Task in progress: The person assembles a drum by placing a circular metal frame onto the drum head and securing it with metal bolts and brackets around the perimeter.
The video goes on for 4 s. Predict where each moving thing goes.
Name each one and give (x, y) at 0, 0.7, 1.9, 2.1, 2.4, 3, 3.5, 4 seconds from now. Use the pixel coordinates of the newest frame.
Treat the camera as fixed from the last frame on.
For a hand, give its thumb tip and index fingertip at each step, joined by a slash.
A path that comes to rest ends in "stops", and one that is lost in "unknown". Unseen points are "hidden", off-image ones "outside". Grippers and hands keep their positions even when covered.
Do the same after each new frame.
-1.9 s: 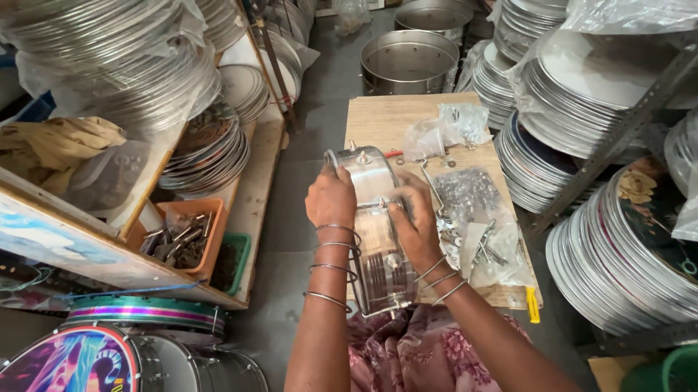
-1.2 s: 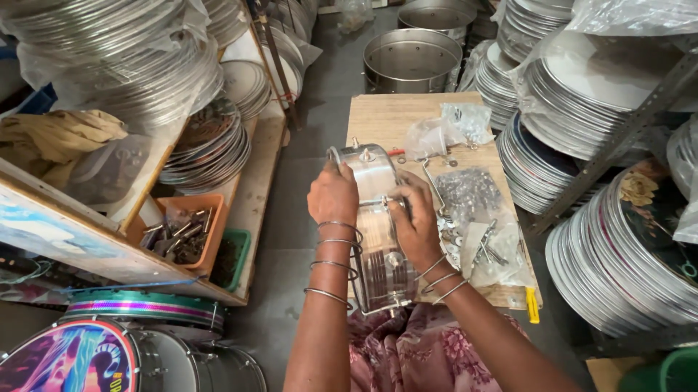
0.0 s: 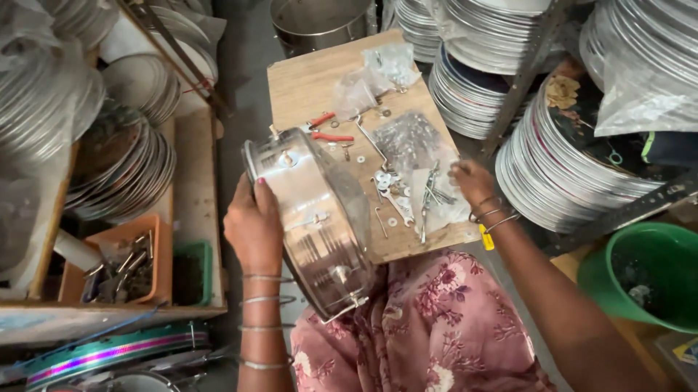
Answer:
shiny steel drum: (314, 223) (313, 218) (330, 264) (330, 264) (330, 267) (327, 273) stops
metal hook bolt: hidden (439, 196) (330, 197) hidden hidden hidden (303, 199) (296, 202)
left hand: (260, 180)/(254, 169) (260, 183)/(256, 177) (289, 226)/(273, 208) (291, 229)/(274, 212) (292, 230)/(277, 212) (289, 234)/(273, 214) stops
right hand: (451, 169)/(448, 167) (442, 198)/(445, 197) (349, 187)/(345, 184) (353, 182)/(344, 180) (323, 183)/(320, 182) (329, 170)/(333, 171) (328, 202)/(328, 194) (311, 206)/(312, 198)

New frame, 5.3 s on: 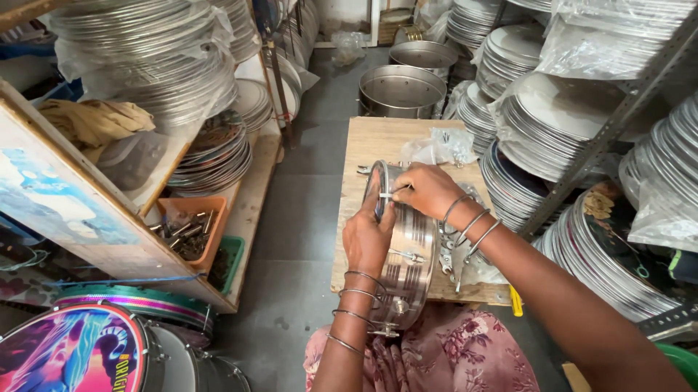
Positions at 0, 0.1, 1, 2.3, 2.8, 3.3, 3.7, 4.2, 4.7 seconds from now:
shiny steel drum: (400, 248) (400, 248) (406, 249) (413, 241) (410, 244) (404, 249) stops
metal hook bolt: (389, 195) (391, 192) (403, 197) (412, 190) (408, 191) (402, 195) (400, 193) (397, 197) (394, 196)
left hand: (392, 206)/(376, 173) (391, 206)/(373, 173) (392, 203)/(382, 181) (403, 200)/(392, 177) (398, 202)/(389, 176) (390, 205)/(381, 183) (388, 205)/(377, 183) stops
right hand: (396, 196)/(398, 192) (398, 195)/(402, 191) (428, 209)/(428, 185) (437, 198)/(440, 191) (436, 198)/(436, 192) (428, 183)/(433, 172) (426, 178)/(437, 163) (426, 187)/(437, 173) (422, 194)/(437, 174)

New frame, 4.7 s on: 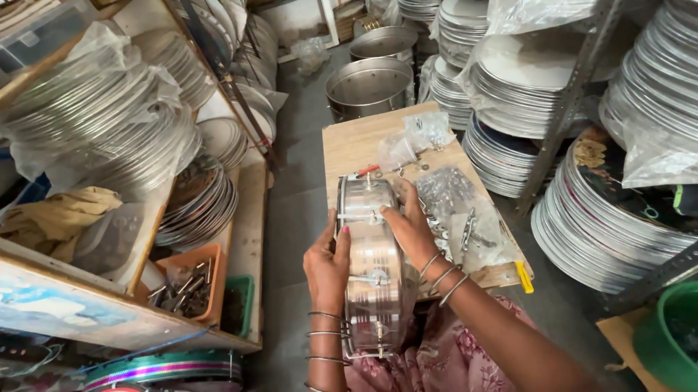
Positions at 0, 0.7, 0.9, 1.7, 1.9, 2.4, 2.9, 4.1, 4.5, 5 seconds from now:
shiny steel drum: (375, 264) (376, 265) (374, 265) (374, 266) (374, 265) (375, 265) (376, 269) (375, 280) (359, 269) (350, 265)
metal hook bolt: (356, 217) (360, 216) (356, 214) (347, 216) (349, 215) (349, 217) (356, 230) (368, 276) (336, 261) (313, 235)
left hand: (346, 231)/(332, 213) (347, 231)/(332, 213) (346, 229)/(331, 211) (346, 229)/(331, 210) (347, 229)/(332, 211) (347, 231)/(332, 210) (349, 236)/(334, 217) (336, 220)/(329, 221) (343, 333)/(325, 322) (331, 308)/(319, 300)
right hand: (384, 206)/(396, 181) (382, 214)/(384, 205) (381, 215)/(383, 208) (379, 217)/(382, 208) (379, 218)/(381, 209) (379, 217)/(381, 212) (381, 220)/(384, 218) (381, 254)/(381, 246) (364, 244)/(364, 238) (365, 257)/(368, 245)

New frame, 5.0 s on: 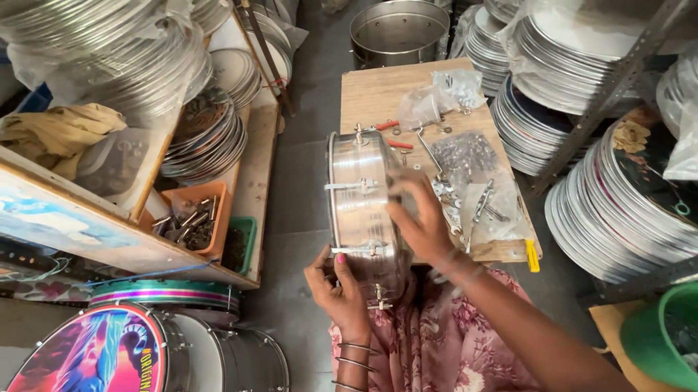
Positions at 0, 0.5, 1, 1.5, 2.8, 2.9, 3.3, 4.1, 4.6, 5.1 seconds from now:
shiny steel drum: (366, 218) (368, 212) (372, 209) (371, 209) (376, 208) (379, 210) (380, 211) (384, 214) (386, 211) (405, 204)
left hand: (340, 258)/(329, 249) (342, 249)/(333, 243) (342, 243)/(337, 243) (342, 241)/(336, 241) (346, 240)/(345, 237) (347, 239)/(345, 236) (343, 241)/(349, 240) (347, 239)/(349, 241) (346, 189)/(336, 187) (390, 140)/(371, 151)
right hand: (384, 211)/(388, 200) (380, 248)/(385, 237) (380, 240)/(386, 230) (385, 239)/(388, 228) (392, 231)/(392, 226) (393, 232)/(394, 227) (395, 238)/(397, 230) (396, 239)/(397, 233) (398, 235)/(399, 228) (417, 226)/(417, 216)

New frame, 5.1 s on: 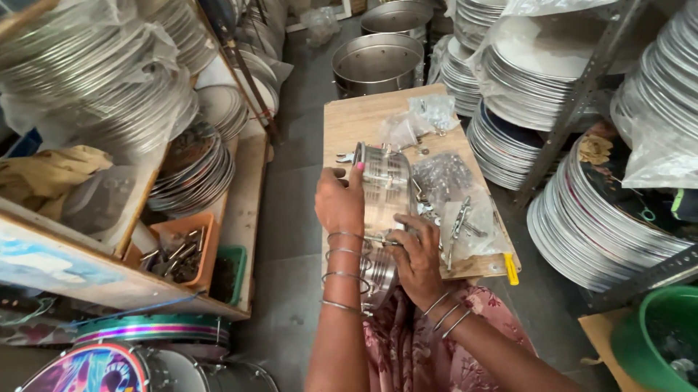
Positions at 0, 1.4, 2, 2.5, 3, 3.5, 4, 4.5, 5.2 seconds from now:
shiny steel drum: (377, 226) (365, 234) (351, 245) (348, 255) (342, 222) (347, 206) (343, 198) (338, 193) (340, 191)
left hand: (359, 167)/(342, 178) (337, 184)/(331, 199) (321, 194)/(313, 204) (323, 188)/(311, 198) (315, 171)/(304, 179) (318, 182)/(315, 191) (313, 162)/(311, 167) (300, 166)/(308, 171) (304, 167)/(309, 176)
right hand: (391, 246)/(389, 237) (373, 202)/(379, 194) (354, 222)/(357, 216) (344, 261)/(347, 251) (349, 258)/(353, 243) (361, 252)/(362, 240) (369, 231)/(362, 222) (481, 219)/(479, 214) (456, 226)/(463, 226)

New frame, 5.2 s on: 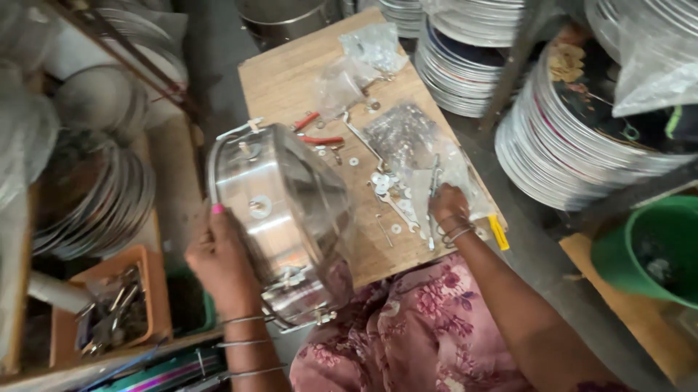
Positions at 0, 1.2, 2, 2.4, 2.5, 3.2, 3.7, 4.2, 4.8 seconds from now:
shiny steel drum: (279, 224) (297, 249) (299, 266) (312, 264) (313, 267) (305, 272) (305, 275) (301, 277) (298, 269)
metal hook bolt: (435, 187) (452, 171) (440, 170) (317, 231) (314, 231) (302, 228) (287, 235) (263, 243) (307, 212)
left hand: (218, 209)/(233, 213) (237, 225)/(233, 206) (240, 245)/(230, 225) (267, 235)/(255, 218) (268, 237)/(256, 219) (281, 239)/(269, 220) (282, 241)/(269, 221) (285, 236)/(275, 218) (302, 223)/(289, 206)
right hand: (431, 199)/(439, 196) (455, 175)/(450, 176) (440, 178)/(443, 179) (326, 239)/(331, 228) (322, 238)/(330, 231) (318, 233)/(328, 226) (315, 239)/(317, 238) (292, 248)/(294, 241) (332, 215)/(337, 209)

